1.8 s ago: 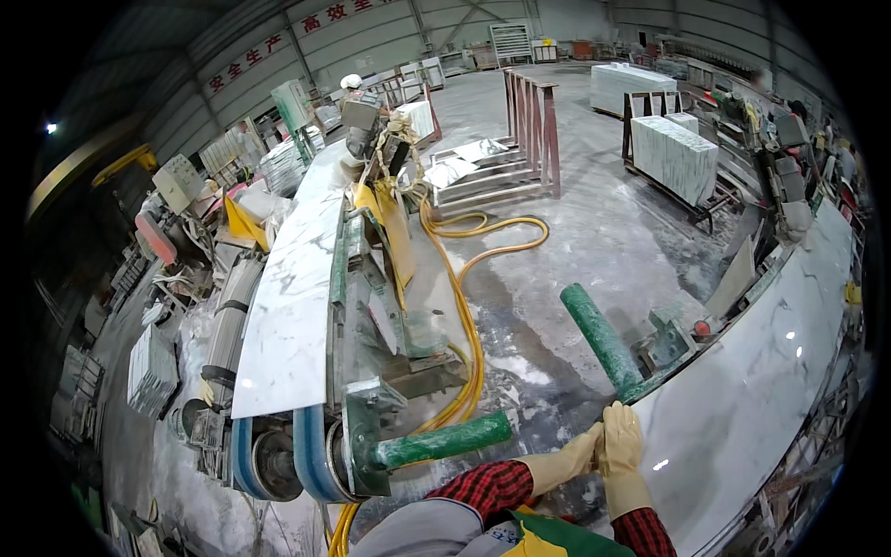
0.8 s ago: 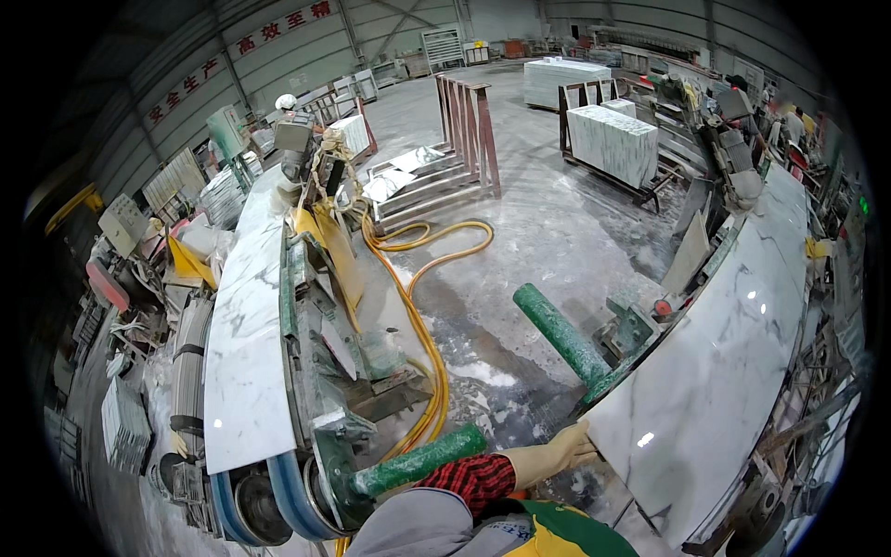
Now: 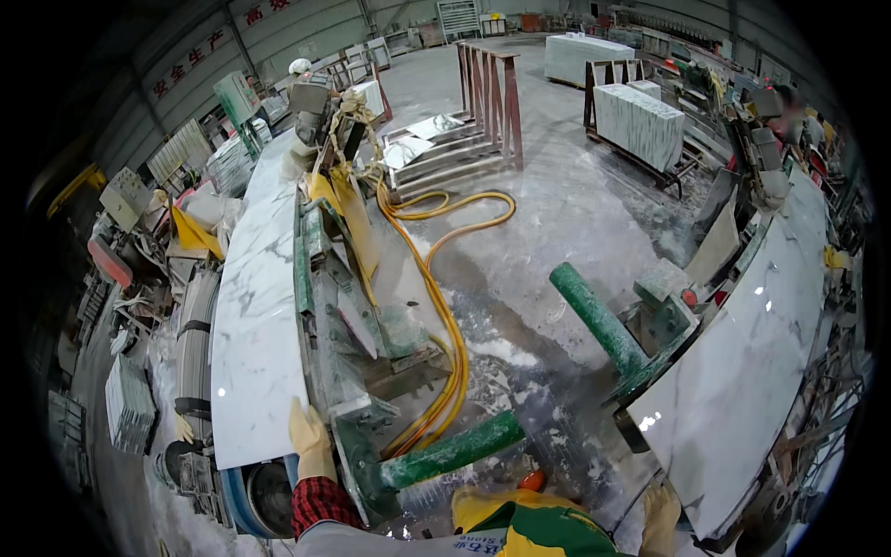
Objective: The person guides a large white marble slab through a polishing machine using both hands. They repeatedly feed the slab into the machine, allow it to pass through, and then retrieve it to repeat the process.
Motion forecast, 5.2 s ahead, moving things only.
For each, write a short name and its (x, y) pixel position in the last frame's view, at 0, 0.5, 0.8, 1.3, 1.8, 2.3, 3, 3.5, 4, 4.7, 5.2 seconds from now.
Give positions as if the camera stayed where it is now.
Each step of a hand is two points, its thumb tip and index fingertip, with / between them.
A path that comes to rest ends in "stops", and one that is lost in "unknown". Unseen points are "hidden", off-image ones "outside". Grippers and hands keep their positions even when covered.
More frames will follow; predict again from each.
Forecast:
white marble slab with faint grey flecks: (259, 397) (256, 411) (249, 419) (232, 433) (211, 435) (231, 422) (215, 418) (215, 420) (220, 424) stops
left hand: (314, 410)/(300, 399) (321, 447)/(303, 431) (325, 447)/(307, 430) (331, 449)/(314, 434) (283, 461)/(279, 446) (255, 452)/(246, 435) (251, 446)/(241, 429) (247, 445)/(238, 429) (251, 448)/(241, 432) stops
right hand: (666, 489)/(660, 479) (630, 510)/(629, 508) outside/(571, 548) (527, 548)/(528, 541) (402, 533)/(407, 522) (325, 497)/(326, 485) (309, 457)/(303, 443) (311, 457)/(305, 440) (307, 426)/(300, 407) stops

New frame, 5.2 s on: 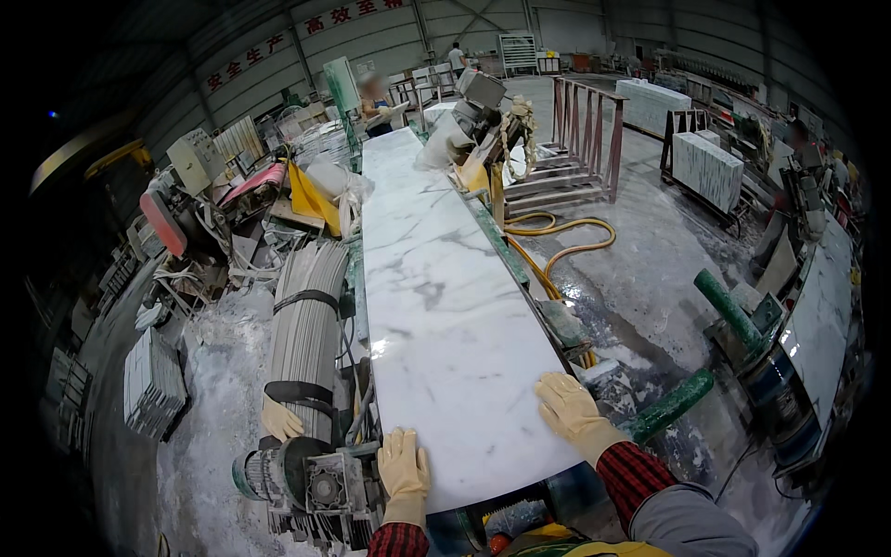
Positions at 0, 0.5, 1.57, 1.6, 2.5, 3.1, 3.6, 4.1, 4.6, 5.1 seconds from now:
white marble slab with faint grey flecks: (468, 408) (473, 413) (476, 422) (478, 421) (483, 422) (485, 423) (483, 431) (485, 443) (491, 444) (480, 439)
right hand: (543, 407)/(539, 387) (545, 411)/(542, 392) (531, 355)/(529, 330) (533, 368)/(530, 343) (555, 417)/(549, 399) (544, 396)/(542, 368) (476, 291)/(477, 245) (578, 462)/(575, 438) (529, 384)/(526, 361) (536, 399)/(536, 375)

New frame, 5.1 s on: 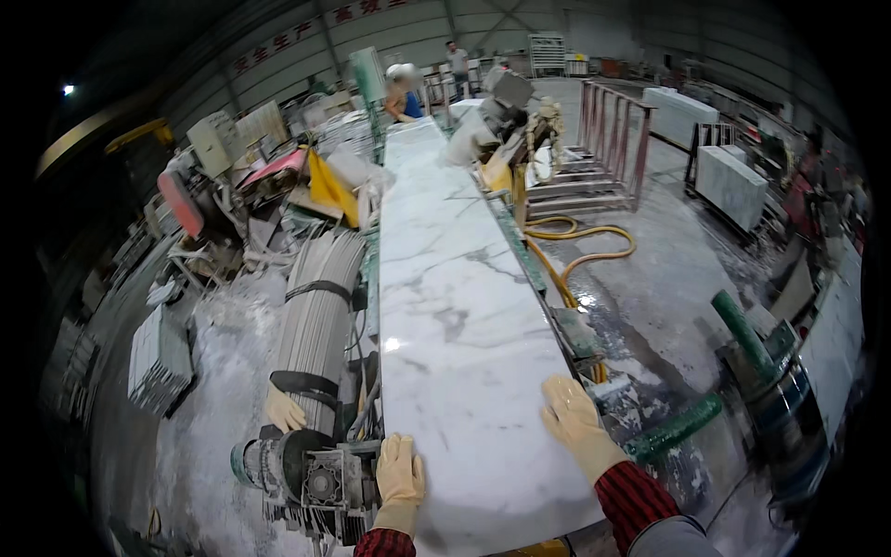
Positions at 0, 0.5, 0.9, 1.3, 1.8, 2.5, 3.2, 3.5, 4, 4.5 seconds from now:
white marble slab with faint grey flecks: (484, 446) (493, 459) (493, 461) (497, 464) (497, 468) (505, 468) (503, 470) (501, 481) (501, 486) (509, 478)
left hand: (419, 459)/(409, 440) (428, 456)/(417, 439) (429, 457)/(416, 439) (430, 459)/(415, 440) (426, 462)/(413, 443) (419, 465)/(409, 445) (419, 476)/(407, 454) (429, 537)/(418, 513) (422, 523)/(416, 498) (411, 459)/(406, 436)
right hand: (545, 410)/(547, 386) (599, 505)/(613, 483) (599, 506)/(615, 485) (603, 512)/(619, 488) (611, 532)/(624, 515) (543, 528)/(537, 538) (544, 535)/(537, 539) (544, 537)/(538, 536) (545, 541)/(539, 541) (551, 550)/outside

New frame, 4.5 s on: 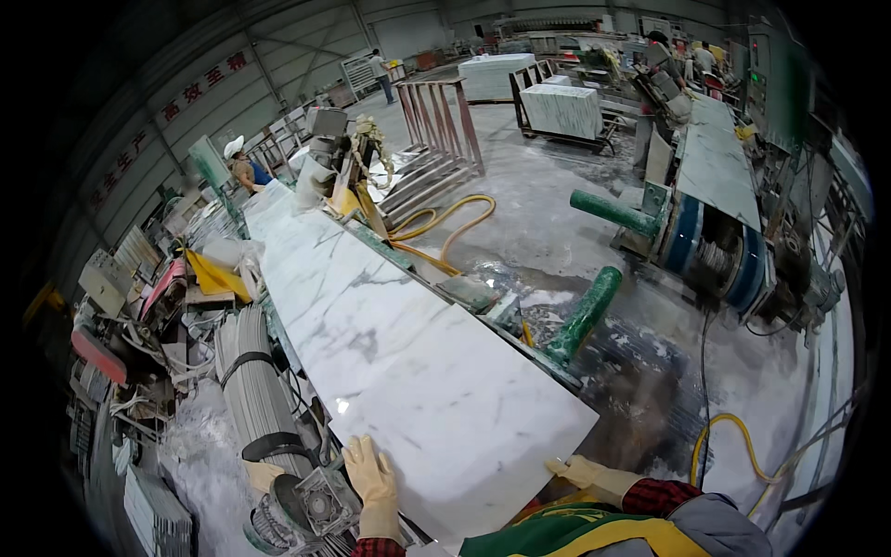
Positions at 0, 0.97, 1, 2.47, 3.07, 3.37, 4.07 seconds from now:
white marble slab with faint grey flecks: (466, 425) (470, 413) (474, 411) (685, 318) (698, 294) (702, 279) (703, 272)
left hand: (382, 457)/(365, 438) (372, 380)/(358, 386) (373, 378)/(358, 384) (645, 271)/(641, 287) (651, 245)/(647, 258) (651, 241)/(646, 251) (655, 236)/(649, 246)
right hand: (544, 461)/(551, 477) (538, 491)/(530, 484) (545, 486)/(534, 483) (749, 301)/(743, 307) (755, 314)/(746, 321) (748, 313)/(746, 322) (749, 300)/(748, 311)

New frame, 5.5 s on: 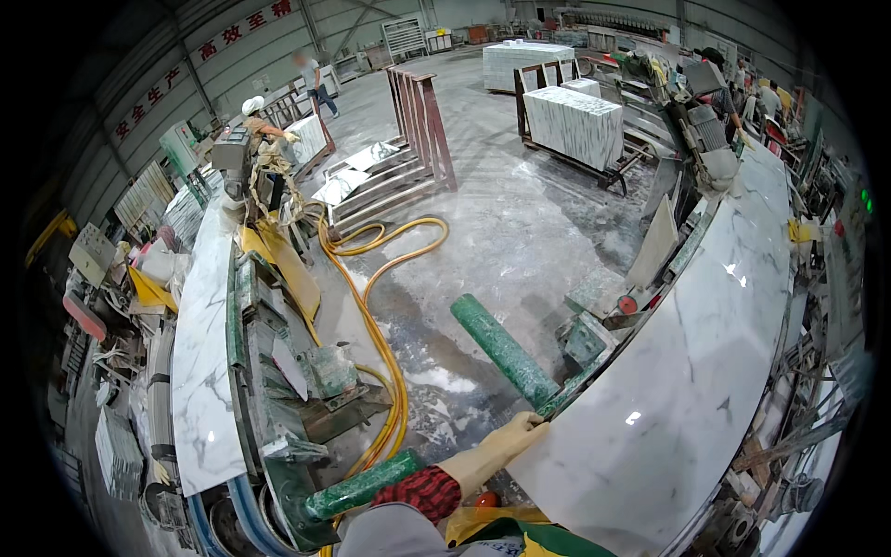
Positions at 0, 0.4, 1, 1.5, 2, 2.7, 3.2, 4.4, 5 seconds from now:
white marble slab with faint grey flecks: (633, 439) (626, 451) (621, 469) (611, 458) (610, 478) stops
white marble slab with bold grey veins: (206, 425) (206, 425) (206, 425) (206, 425) (206, 425) (206, 425) (227, 438) (216, 448) (217, 451)
left hand: (547, 428)/(534, 423) (515, 443)/(523, 449) (526, 441)/(534, 442) (503, 438)/(518, 437) (274, 511)/(251, 496) (270, 521)/(256, 506) (216, 501)/(204, 488) stops
right hand: (647, 497)/(662, 486) (640, 504)/(657, 491) (531, 454)/(531, 434) (620, 526)/(625, 507) outside outside/(454, 553) (274, 540)/(271, 530) (249, 489)/(243, 474) (251, 494)/(244, 479)

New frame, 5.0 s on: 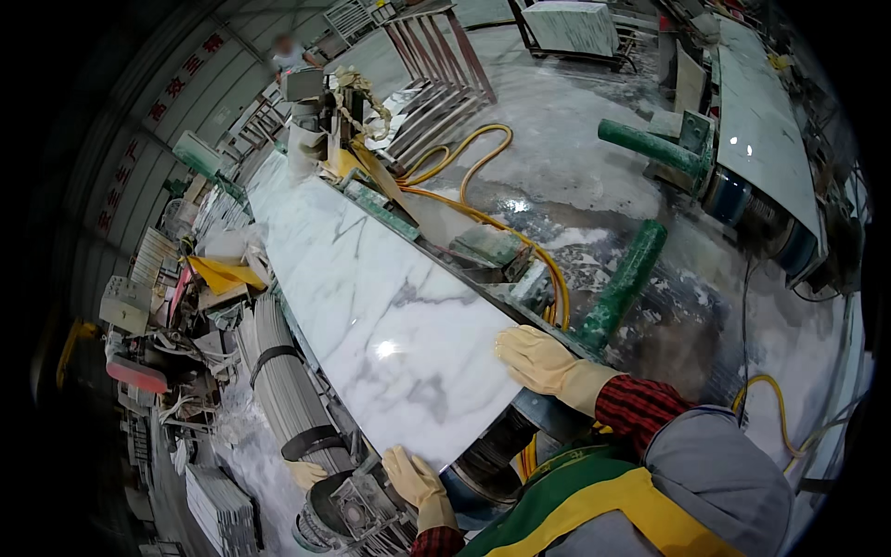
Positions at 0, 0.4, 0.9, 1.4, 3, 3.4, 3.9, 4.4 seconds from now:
white marble slab with bold grey veins: (422, 365) (421, 373) (425, 370) (430, 368) (440, 379) (442, 381) stops
left hand: (416, 459)/(399, 450) (420, 461)/(402, 451) (420, 461)/(404, 452) (417, 448)/(393, 437) (419, 444)/(399, 428) (418, 445)/(402, 430) stops
right hand: (513, 372)/(500, 352) (516, 371)/(504, 354) (519, 375)/(507, 356) (519, 379)/(508, 359) (489, 366)/(477, 344) (493, 367)/(481, 346) (498, 366)/(486, 347) (513, 365)/(502, 343)

